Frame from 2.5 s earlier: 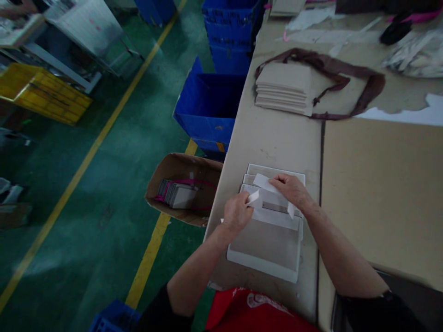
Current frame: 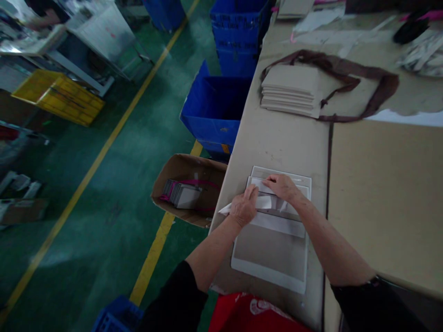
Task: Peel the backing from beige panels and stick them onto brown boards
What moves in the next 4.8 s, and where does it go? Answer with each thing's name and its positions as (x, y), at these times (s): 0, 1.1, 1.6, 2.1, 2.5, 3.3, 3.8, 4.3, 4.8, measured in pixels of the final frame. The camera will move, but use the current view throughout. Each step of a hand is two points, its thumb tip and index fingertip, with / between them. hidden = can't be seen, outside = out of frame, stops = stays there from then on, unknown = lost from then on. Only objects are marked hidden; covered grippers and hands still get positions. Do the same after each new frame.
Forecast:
white tape strip: (271, 189) (272, 190) (279, 189) (277, 188) (277, 187) (281, 188) stops
white tape strip: hidden hidden hidden hidden hidden (258, 228) (273, 222) (274, 212) (286, 188)
white tape strip: (249, 204) (249, 203) (247, 203) (245, 202) (245, 203) (248, 211) (249, 220) (247, 212) (244, 200)
left hand: (252, 203)/(256, 189) (253, 204)/(256, 185) (254, 206)/(258, 185) (252, 205)/(257, 185) (252, 203)/(257, 185) (268, 203)/(260, 199) (268, 198)/(264, 200) (264, 193)/(258, 196) (257, 194)/(260, 193)
right hand: (263, 182)/(265, 186) (261, 180)/(263, 185) (300, 194)/(300, 192) (302, 191)/(304, 187) (291, 190)/(288, 187) (260, 202)/(259, 200) (274, 197)/(277, 203) (274, 207)/(274, 210) (285, 184)/(284, 190)

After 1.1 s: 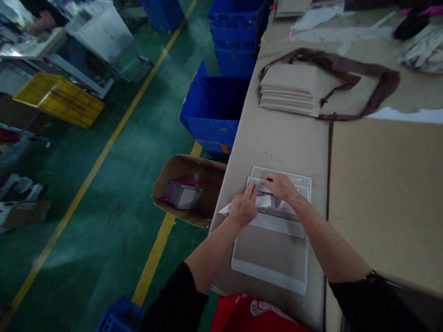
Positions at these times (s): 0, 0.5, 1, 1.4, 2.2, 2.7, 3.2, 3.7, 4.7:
white tape strip: (271, 190) (278, 189) (277, 188) (277, 188) (281, 188) stops
white tape strip: hidden hidden hidden hidden (258, 231) (274, 224) (275, 213) (287, 188) (271, 177)
white tape strip: (249, 204) (246, 204) (245, 203) (245, 203) (248, 211) (248, 221) (246, 214) (243, 201) (245, 195)
left hand: (253, 205)/(255, 186) (253, 206)/(258, 186) (252, 205)/(257, 186) (252, 204)/(256, 186) (267, 204)/(260, 200) (267, 199)/(263, 201) (263, 194)/(257, 197) (256, 194)/(259, 193) (258, 188)/(260, 185)
right hand: (261, 180)/(263, 185) (300, 194)/(300, 192) (302, 191)/(304, 187) (291, 191)/(288, 187) (259, 203)/(259, 201) (274, 198)/(277, 204) (273, 207)/(274, 211) (285, 185)/(284, 190) (267, 171)/(268, 176)

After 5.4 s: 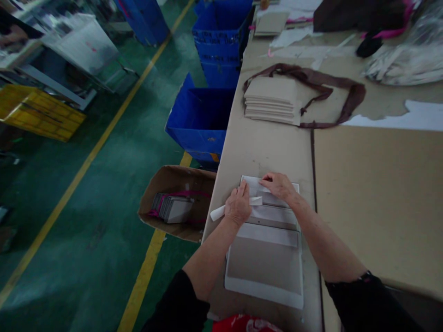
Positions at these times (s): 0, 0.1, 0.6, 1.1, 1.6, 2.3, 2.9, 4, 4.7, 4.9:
white tape strip: (264, 186) (265, 186) (271, 186) (270, 185) (270, 184) (277, 187) stops
right hand: (261, 181)/(262, 183) (267, 183)/(268, 182) (291, 188)/(291, 183) (291, 187)/(294, 181) (292, 186)/(295, 182) (270, 193)/(262, 183) (270, 194)/(262, 183) (281, 194)/(276, 189) (267, 195)/(262, 190) (259, 192)/(257, 184)

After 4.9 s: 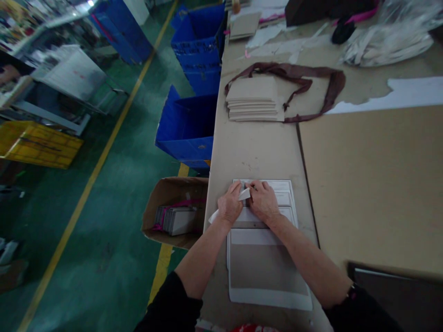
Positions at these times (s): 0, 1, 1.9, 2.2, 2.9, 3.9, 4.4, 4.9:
beige panel with white edges: (267, 267) (267, 267) (267, 267) (270, 267) (277, 268) (270, 276) outside outside
white tape strip: (230, 205) (232, 188) (371, 314) outside hidden hidden hidden hidden
left hand: (237, 198)/(243, 183) (237, 194)/(230, 178) (338, 270)/(342, 265) unknown
right hand: (251, 195)/(248, 186) (296, 206)/(304, 192) outside outside outside (307, 293)/(306, 292) outside (330, 288)/(324, 269)

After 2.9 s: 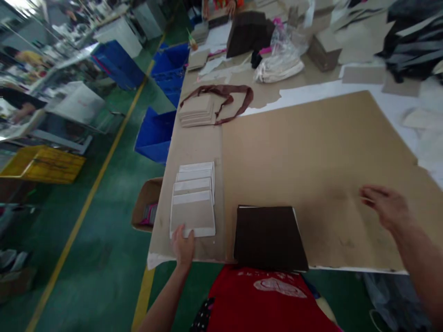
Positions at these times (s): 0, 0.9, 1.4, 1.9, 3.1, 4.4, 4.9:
beige panel with white edges: (192, 214) (186, 218) (271, 243) (269, 239) (269, 239) hidden hidden
beige panel with brown back: (192, 189) (192, 189) (192, 189) hidden (226, 221) (268, 243) (266, 242)
beige panel with white edges: (194, 177) (194, 177) (194, 177) (194, 177) (194, 177) (192, 191) (190, 192)
white tape strip: (192, 185) (192, 185) (192, 185) (192, 185) (237, 186) hidden hidden
left hand: (192, 229)/(185, 224) (172, 229)/(171, 222) unknown
right hand: (365, 183)/(357, 190) (197, 219)/(201, 221) (294, 248)/(295, 243) (216, 218)/(219, 210) (211, 286)/(218, 254) (234, 213)/(238, 207) (208, 190)/(212, 188)

